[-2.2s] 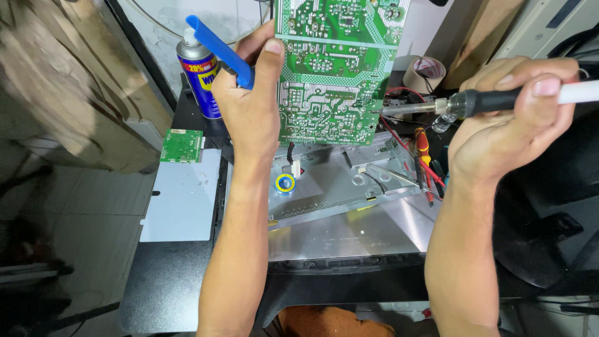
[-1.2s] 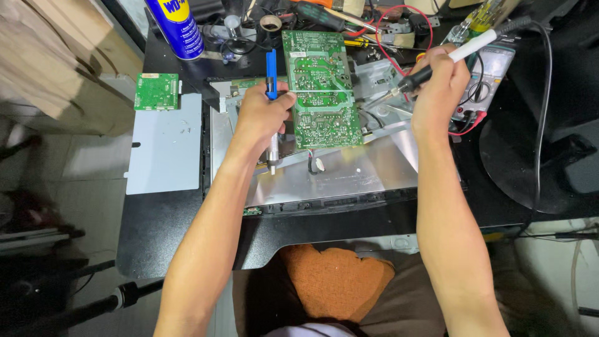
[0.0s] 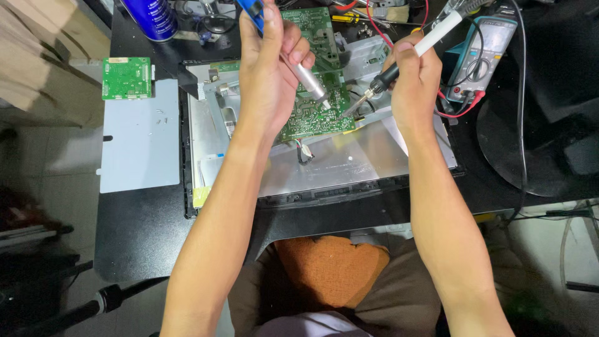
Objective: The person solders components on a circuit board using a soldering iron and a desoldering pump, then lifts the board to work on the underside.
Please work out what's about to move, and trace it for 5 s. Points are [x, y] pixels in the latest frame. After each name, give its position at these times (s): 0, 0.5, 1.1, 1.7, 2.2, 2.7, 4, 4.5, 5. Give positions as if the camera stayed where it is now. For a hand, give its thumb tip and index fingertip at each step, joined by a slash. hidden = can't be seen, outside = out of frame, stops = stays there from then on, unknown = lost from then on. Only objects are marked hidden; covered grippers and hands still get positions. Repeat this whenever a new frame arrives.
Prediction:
large green circuit board: [316, 71] [316, 71] [316, 71] [316, 71] [316, 71] [316, 71] [316, 71] [304, 72] [321, 25]
blue and silver desoldering pump: [286, 54] [297, 65] [301, 73] [305, 78] [305, 78] [307, 80] [230, 51] [200, 46] [238, 58]
white and black soldering iron: [402, 62] [396, 66] [396, 68] [394, 69] [395, 69] [395, 69] [399, 51] [371, 65] [417, 41]
left hand: [267, 13]/[277, 14] [278, 27]/[288, 35] [285, 35]/[294, 45] [290, 39]/[300, 40] [290, 41]/[301, 39] [293, 44]/[305, 39] [211, 18]/[232, 40] [220, 19]/[223, 47] [278, 52]/[275, 34]
right hand: [405, 47]/[396, 59] [402, 45]/[393, 59] [401, 45]/[393, 59] [400, 45]/[392, 60] [400, 46]/[392, 59] [401, 46]/[392, 60] [390, 41]/[386, 25] [341, 77]/[355, 55] [377, 51]/[410, 46]

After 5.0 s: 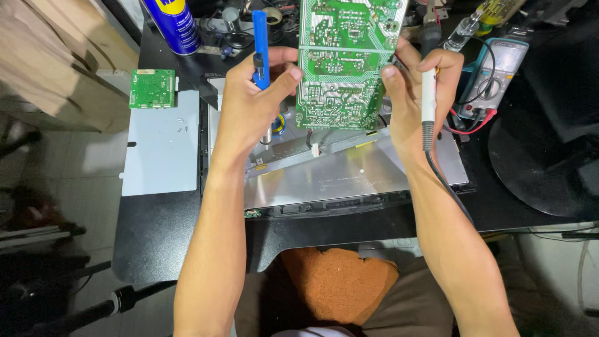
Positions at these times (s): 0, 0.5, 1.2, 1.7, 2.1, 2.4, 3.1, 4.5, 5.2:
large green circuit board: [346, 51] [347, 50] [336, 79] [339, 89] [332, 91] [332, 91] [344, 84] [345, 89] [345, 89]
blue and silver desoldering pump: [262, 77] [258, 74] [279, 88] [278, 82] [246, 60] [258, 63] [304, 87] [330, 14] [336, 29]
white and black soldering iron: [430, 66] [433, 73] [398, 78] [397, 81] [404, 74] [417, 71] [411, 78] [453, 99] [448, 99]
left hand: [299, 72]/[297, 56] [295, 68]/[291, 52] [303, 95]/[293, 92] [295, 75]/[282, 92] [224, 36]/[240, 24] [224, 40]/[253, 25] [322, 100]/[301, 96] outside [317, 6]/outside
right hand: [391, 73]/[422, 70] [390, 70]/[423, 74] [367, 92]/[390, 78] [369, 95]/[388, 80] [394, 70]/[391, 62] [407, 69]/[415, 47] [398, 71]/[401, 52] [459, 85]/[450, 89] [455, 84]/[446, 90]

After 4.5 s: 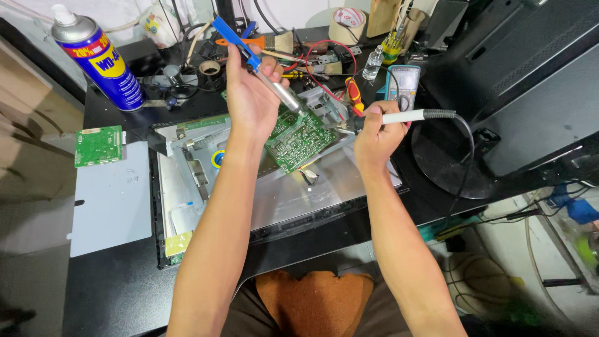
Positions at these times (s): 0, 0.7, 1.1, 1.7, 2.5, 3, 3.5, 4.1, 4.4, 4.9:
blue and silver desoldering pump: [259, 68] [267, 79] [267, 83] [253, 103] [260, 103] [264, 104] [255, 100] [219, 100] [115, 106] [122, 109]
left hand: [228, 48]/[255, 51] [247, 63]/[265, 56] [250, 66]/[265, 60] [242, 94]/[242, 85] [260, 97]/[256, 89] [263, 100]/[261, 90] [230, 90]/[243, 76] [181, 77]/[219, 96] [83, 90]/[130, 102] [100, 96]/[124, 92]
right hand: [376, 109]/[370, 114] [372, 109]/[368, 115] [373, 111]/[368, 116] [373, 109]/[368, 114] [372, 109]/[367, 115] [371, 108]/[365, 115] [386, 108]/[378, 114] [382, 111]/[375, 118] [386, 109]/[379, 116] [388, 109]/[382, 117]

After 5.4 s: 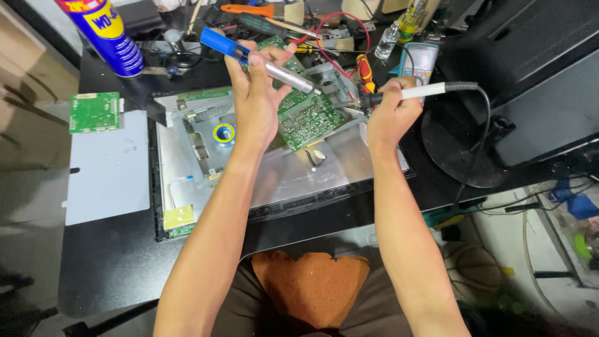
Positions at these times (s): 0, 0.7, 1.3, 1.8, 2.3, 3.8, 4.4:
blue and silver desoldering pump: [262, 64] [270, 66] [275, 68] [280, 68] [292, 67] [76, 94] [248, 46]
white and black soldering iron: [387, 96] [388, 93] [386, 93] [386, 93] [400, 93] [408, 90] [392, 100]
left hand: [252, 57]/[255, 47] [265, 61]/[267, 50] [273, 64]/[276, 53] [281, 64]/[282, 56] [302, 64]/[297, 52] [51, 80]/[88, 86] [236, 31]/[249, 24]
right hand: [393, 85]/[386, 90] [393, 81]/[384, 88] [392, 81]/[382, 87] [391, 81]/[383, 87] [411, 81]/[402, 88] [418, 77]/[409, 84] [398, 90]/[389, 96]

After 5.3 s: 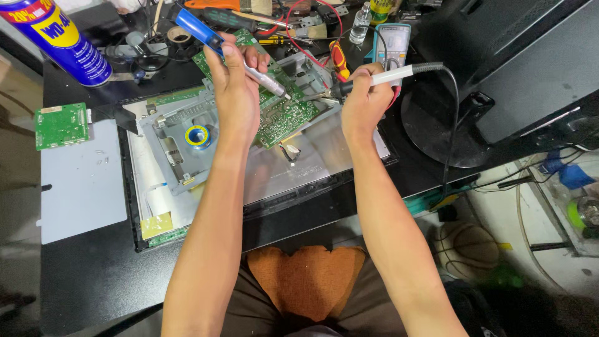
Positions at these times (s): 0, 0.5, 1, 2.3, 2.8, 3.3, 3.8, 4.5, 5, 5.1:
blue and silver desoldering pump: [234, 56] [239, 57] [237, 58] [249, 61] [243, 56] [113, 72] [16, 77] [163, 81] [218, 77] [218, 77]
white and black soldering iron: [359, 82] [360, 83] [360, 83] [360, 82] [366, 80] [365, 84] [375, 78] [355, 89] [343, 93] [342, 94]
left hand: [224, 46]/[233, 38] [231, 47]/[241, 42] [231, 50]/[239, 44] [247, 56]/[252, 48] [245, 48]/[248, 38] [35, 71]/[116, 67] [16, 83]/[57, 99] [155, 73]/[164, 62] [211, 72]/[214, 63] [213, 73]/[216, 63]
right hand: [364, 70]/[355, 78] [363, 72]/[355, 77] [364, 72]/[355, 77] [363, 72]/[355, 77] [369, 69]/[360, 77] [372, 72]/[364, 80] [384, 68]/[376, 76] [361, 75]/[352, 83] [350, 81]/[343, 87] [349, 83]/[343, 87]

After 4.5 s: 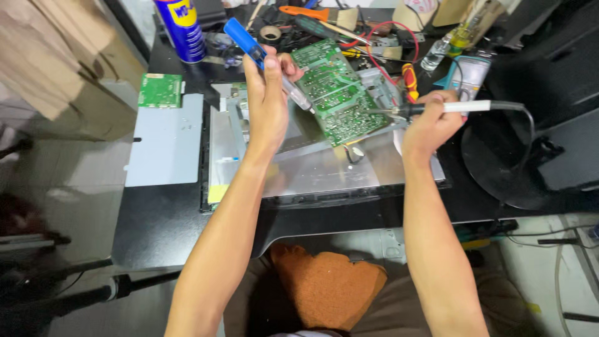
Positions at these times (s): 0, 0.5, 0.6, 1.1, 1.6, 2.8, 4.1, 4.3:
blue and silver desoldering pump: [270, 66] [314, 72] [313, 73] [315, 72] [314, 72] [320, 77] [315, 78] [315, 78]
white and black soldering iron: [427, 110] [416, 110] stops
left hand: [268, 59]/[274, 51] [311, 67]/[312, 60] [313, 68]/[313, 60] [314, 68]/[314, 60] [314, 68]/[314, 61] [323, 73]/[321, 66] [317, 74]/[315, 67] [318, 75]/[315, 68]
right hand: [437, 97]/[425, 104] [425, 101]/[417, 105] stops

